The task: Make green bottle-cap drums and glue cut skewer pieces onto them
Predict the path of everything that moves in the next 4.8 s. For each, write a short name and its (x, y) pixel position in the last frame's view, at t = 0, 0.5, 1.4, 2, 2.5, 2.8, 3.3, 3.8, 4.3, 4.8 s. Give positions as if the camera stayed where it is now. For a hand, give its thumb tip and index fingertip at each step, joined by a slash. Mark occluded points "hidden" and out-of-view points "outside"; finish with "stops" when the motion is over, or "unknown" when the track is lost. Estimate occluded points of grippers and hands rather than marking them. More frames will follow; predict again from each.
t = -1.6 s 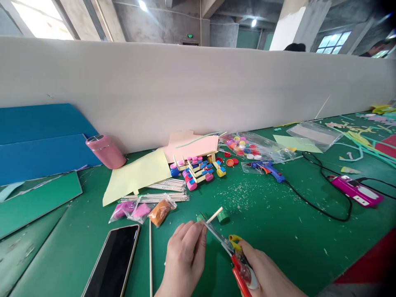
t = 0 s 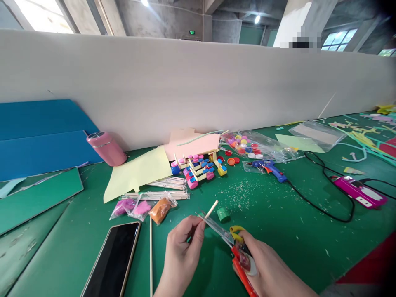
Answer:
red and yellow handled scissors: (238, 253) (240, 256) (240, 256) (240, 256) (241, 255) (242, 253) (243, 251) (256, 238) (268, 214) (272, 216)
wooden skewer: (200, 224) (201, 226) (200, 224) (201, 226) (203, 227) (202, 224) (203, 226) (184, 225) (199, 223) (198, 227)
left hand: (205, 224)/(206, 231) (205, 225)/(205, 239) (205, 225)/(206, 231) (205, 226)/(205, 240) (205, 226)/(204, 240) (206, 228)/(209, 230) (207, 228)/(208, 238) (186, 212)/(193, 217) (204, 224)/(208, 221) (201, 226)/(207, 224)

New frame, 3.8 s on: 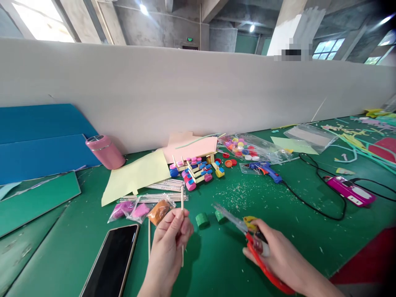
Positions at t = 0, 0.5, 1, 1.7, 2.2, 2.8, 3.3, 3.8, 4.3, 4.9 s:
red and yellow handled scissors: (253, 238) (264, 214) (268, 215) stops
wooden skewer: (183, 224) (197, 223) (197, 227) (190, 232) (192, 246) (197, 257) (197, 258) (197, 256) (197, 254) (200, 253)
left hand: (184, 212)/(191, 217) (202, 224)/(206, 221) (200, 226)/(205, 225) (203, 227)/(205, 222) (206, 240)/(211, 235) (207, 252)/(213, 246) (207, 252)/(212, 244) (205, 250)/(212, 247) (206, 247)/(211, 244) (209, 250)/(217, 256)
right hand: (248, 246)/(247, 235) (260, 217)/(256, 201) (214, 215)/(203, 214) (210, 219)/(206, 221) (218, 233)/(215, 234) (219, 244)/(221, 250) (217, 242)/(220, 249) (217, 240)/(220, 249) (217, 239)/(218, 247) (220, 242)/(225, 256)

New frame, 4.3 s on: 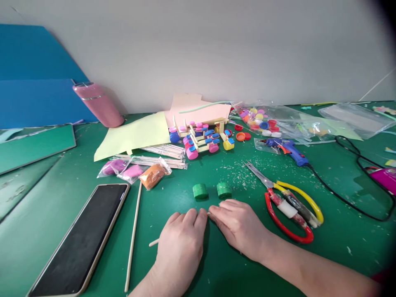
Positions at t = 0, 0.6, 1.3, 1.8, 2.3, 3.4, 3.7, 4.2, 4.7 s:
red and yellow handled scissors: (283, 199) (283, 199) (283, 199) (283, 199) (279, 198) (256, 238) (253, 244) (255, 246) (258, 249)
wooden skewer: (186, 226) (188, 227) (185, 225) (189, 232) (186, 235) (186, 227) (184, 225) (188, 226) (190, 228)
short wooden skewer piece: hidden hidden (227, 211) (210, 214) (200, 214) (196, 205) (198, 206) (203, 211) (208, 214)
left hand: (198, 220)/(205, 218) (201, 226)/(209, 232) (206, 217)/(208, 227) (212, 218)/(210, 240) (204, 212)/(209, 225) (195, 199)/(207, 209) (196, 203)/(207, 207) (202, 207)/(214, 218) (205, 212)/(214, 225)
right hand: (212, 214)/(213, 222) (216, 219)/(219, 235) (224, 203)/(221, 215) (213, 215)/(201, 209) (289, 210)/(288, 191) (263, 269)/(251, 217) (261, 277)/(248, 222) (263, 275)/(249, 223) (261, 282)/(260, 247)

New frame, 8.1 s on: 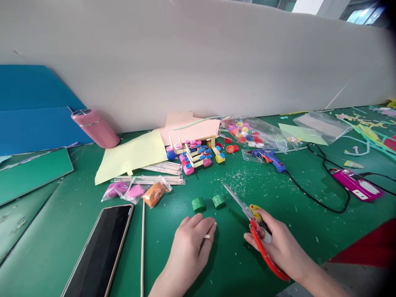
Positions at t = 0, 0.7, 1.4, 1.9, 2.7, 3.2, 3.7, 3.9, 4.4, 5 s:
red and yellow handled scissors: (257, 229) (256, 231) (247, 244) (246, 245) (247, 253) (254, 241) (252, 250) (253, 251) (272, 216) (274, 214)
wooden skewer: (190, 239) (182, 230) (187, 231) (188, 233) (190, 238) (195, 237) (196, 238) (196, 240) (179, 225) (190, 227)
left hand: (214, 227)/(219, 229) (189, 217)/(196, 200) (201, 221)/(209, 215) (205, 224)/(210, 233) (208, 230)/(208, 248) (209, 226)/(218, 227) (208, 232)/(213, 240) (209, 234)/(215, 238) (189, 208)/(193, 206) (201, 219)/(206, 211)
right hand: (245, 234)/(250, 227) (244, 235)/(249, 231) (243, 254)/(244, 238) (243, 256)/(244, 241) (243, 270)/(244, 249) (246, 252)/(250, 243) (252, 268)/(254, 253) (250, 267)/(254, 256) (270, 219)/(271, 206) (204, 236)/(206, 238)

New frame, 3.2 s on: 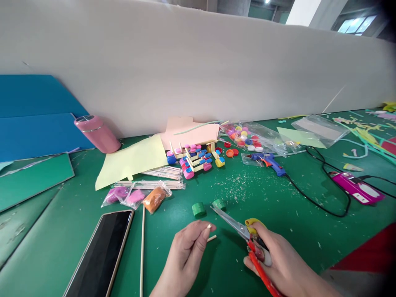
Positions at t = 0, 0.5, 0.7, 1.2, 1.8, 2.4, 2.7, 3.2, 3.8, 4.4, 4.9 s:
red and yellow handled scissors: (256, 247) (254, 256) (255, 257) (273, 220) stops
wooden skewer: (196, 243) (197, 244) (197, 246) (180, 231) (191, 233) (198, 236) (198, 236) (204, 240) (206, 241) (207, 242) (206, 245)
short wooden skewer piece: (209, 239) (209, 239) (209, 239) (209, 239) (206, 242) (207, 219) (204, 216) (208, 218) stops
left hand: (209, 231)/(218, 232) (209, 237)/(214, 246) (210, 239)/(216, 244) (190, 213)/(194, 210) (201, 224)/(207, 216) (203, 220)/(209, 226) (201, 218)/(206, 225) (210, 222)/(217, 234) (210, 224)/(218, 233) stops
right hand: (248, 258)/(251, 249) (254, 274)/(255, 259) (252, 274)/(255, 262) (271, 224)/(272, 210) (205, 242)/(207, 243) (203, 224)/(207, 222) (202, 215)/(205, 218) (207, 218)/(208, 219) (207, 219)/(208, 221) stops

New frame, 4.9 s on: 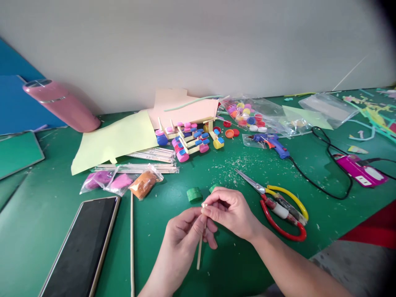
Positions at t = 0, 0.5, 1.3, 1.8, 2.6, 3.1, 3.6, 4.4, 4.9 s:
wooden skewer: (201, 237) (205, 235) (203, 220) (204, 219) (204, 221) (208, 225) (207, 227) (206, 226) (190, 214)
short wooden skewer piece: (205, 214) (214, 213) (213, 206) (214, 206) (214, 206) (217, 207) (216, 208) (216, 207) (215, 220)
left hand: (208, 215)/(215, 225) (211, 214)/(221, 219) (210, 213)/(215, 213) (210, 216)/(216, 217) (212, 215)/(217, 216) (212, 214)/(223, 217) (214, 214)/(223, 220) (215, 214)/(222, 221) (195, 209)/(204, 212)
right hand: (203, 211)/(204, 212) (210, 199)/(215, 205) (208, 202)/(211, 210) (208, 201)/(212, 210) (208, 201)/(212, 209) (213, 195)/(220, 205) (212, 196)/(219, 205) (211, 196)/(218, 206) (213, 219)/(220, 225)

